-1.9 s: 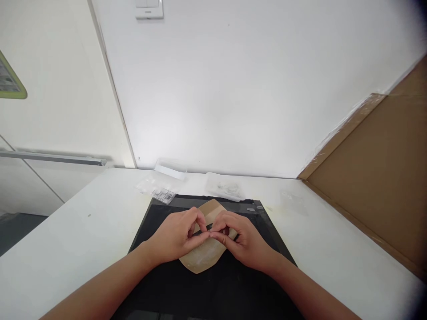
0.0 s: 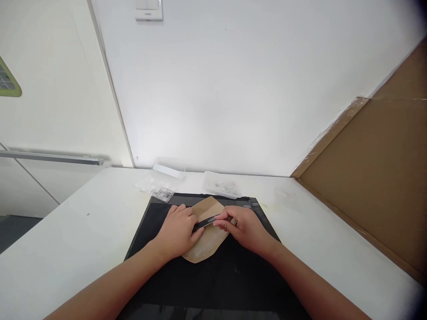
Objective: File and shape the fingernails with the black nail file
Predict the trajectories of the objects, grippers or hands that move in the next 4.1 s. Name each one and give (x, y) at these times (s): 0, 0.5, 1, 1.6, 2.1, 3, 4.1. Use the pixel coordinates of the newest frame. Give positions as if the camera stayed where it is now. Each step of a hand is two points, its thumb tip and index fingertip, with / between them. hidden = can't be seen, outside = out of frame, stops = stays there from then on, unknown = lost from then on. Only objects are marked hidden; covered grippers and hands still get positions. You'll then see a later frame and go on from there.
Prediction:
black nail file: (206, 222) (202, 219) (198, 199) (213, 214) (211, 213) stops
left hand: (204, 228)/(196, 228) (198, 219)/(197, 221) (198, 210)/(199, 200) (209, 224)/(206, 236) (208, 220)/(201, 238) (206, 220)/(215, 220) (208, 219)/(218, 210)
right hand: (215, 220)/(221, 225) (219, 214)/(217, 218) (219, 211)/(219, 212) (228, 207)/(227, 211) (225, 210)/(226, 211) (227, 205)/(228, 206) (227, 204)/(226, 208)

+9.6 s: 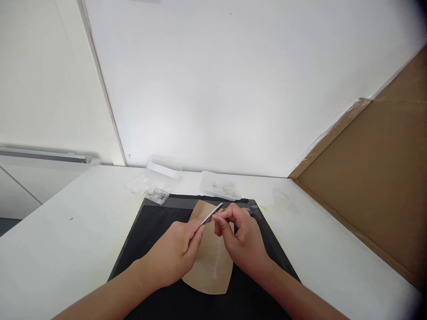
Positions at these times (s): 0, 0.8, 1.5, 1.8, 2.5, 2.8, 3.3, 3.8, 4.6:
black nail file: (207, 218) (207, 218) (207, 217) (207, 217) (198, 201) (198, 201) (196, 203) (199, 205) (204, 212)
left hand: (206, 228)/(213, 235) (206, 227)/(216, 223) (202, 228)/(210, 218) (201, 228)/(210, 214) (183, 212)/(189, 196) (181, 212)/(188, 196) (184, 215)/(189, 200) (187, 217)/(192, 202) (191, 224)/(199, 207)
right hand: (215, 214)/(218, 227) (217, 212)/(218, 222) (235, 198)/(236, 195) (234, 201)/(234, 196) (229, 197)/(229, 199) (228, 195)/(230, 197) (231, 195)/(232, 196) (232, 194)/(231, 195) (231, 203)/(227, 204)

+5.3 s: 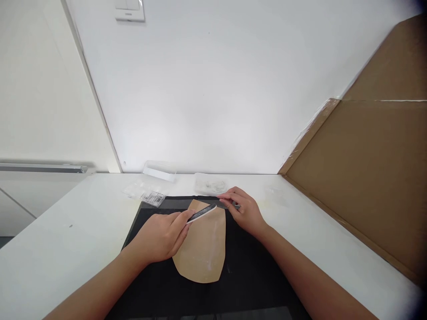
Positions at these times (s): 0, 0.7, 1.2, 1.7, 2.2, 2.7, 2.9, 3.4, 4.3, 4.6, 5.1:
right hand: (224, 199)/(218, 196) (235, 191)/(233, 190) (239, 190)/(237, 190) (252, 187)/(248, 187) (249, 195)/(250, 199) (249, 196)/(247, 195) (246, 197)/(245, 197) (242, 200)/(241, 200) (246, 196)/(246, 198) (250, 194)/(251, 196) (253, 195)/(253, 198)

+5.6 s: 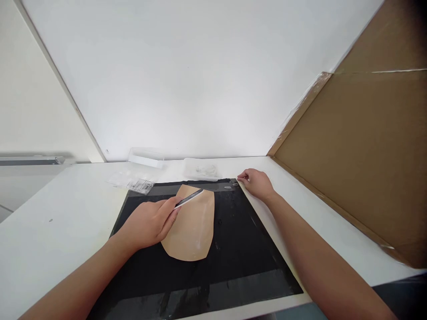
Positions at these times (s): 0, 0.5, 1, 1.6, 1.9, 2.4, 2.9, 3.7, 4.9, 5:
left hand: (175, 211)/(180, 201) (176, 210)/(180, 200) (174, 210)/(179, 200) (174, 207)/(179, 198) (181, 207)/(189, 194) (187, 210)/(191, 189) (185, 211)/(192, 191) (183, 213)/(191, 190) stops
right hand: (240, 177)/(240, 180) (240, 177)/(240, 180) (246, 169)/(241, 170) (225, 176)/(223, 178) (207, 191)/(207, 196) stops

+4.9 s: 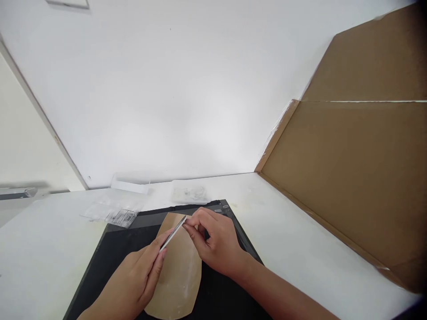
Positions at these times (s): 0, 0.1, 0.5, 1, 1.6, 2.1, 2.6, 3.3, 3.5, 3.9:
black nail file: (171, 236) (171, 237) (174, 240) (175, 244) (178, 246) (174, 244) (175, 247) (172, 245) (168, 246) (154, 264)
left hand: (164, 254)/(175, 226) (164, 254)/(174, 226) (166, 260)/(177, 233) (164, 265)/(178, 233) (164, 267)/(178, 236) (162, 264)/(175, 230) (162, 269)/(177, 235) (158, 265)/(174, 235) (152, 267)/(170, 236) (133, 287)/(156, 252)
right hand: (190, 225)/(194, 232) (190, 223)/(194, 230) (190, 230)/(194, 236) (188, 234)/(195, 241) (189, 236)/(195, 241) (194, 236)/(199, 239) (189, 240)/(194, 247) (185, 242)/(188, 247) (184, 246)/(188, 250) (180, 252)/(188, 258)

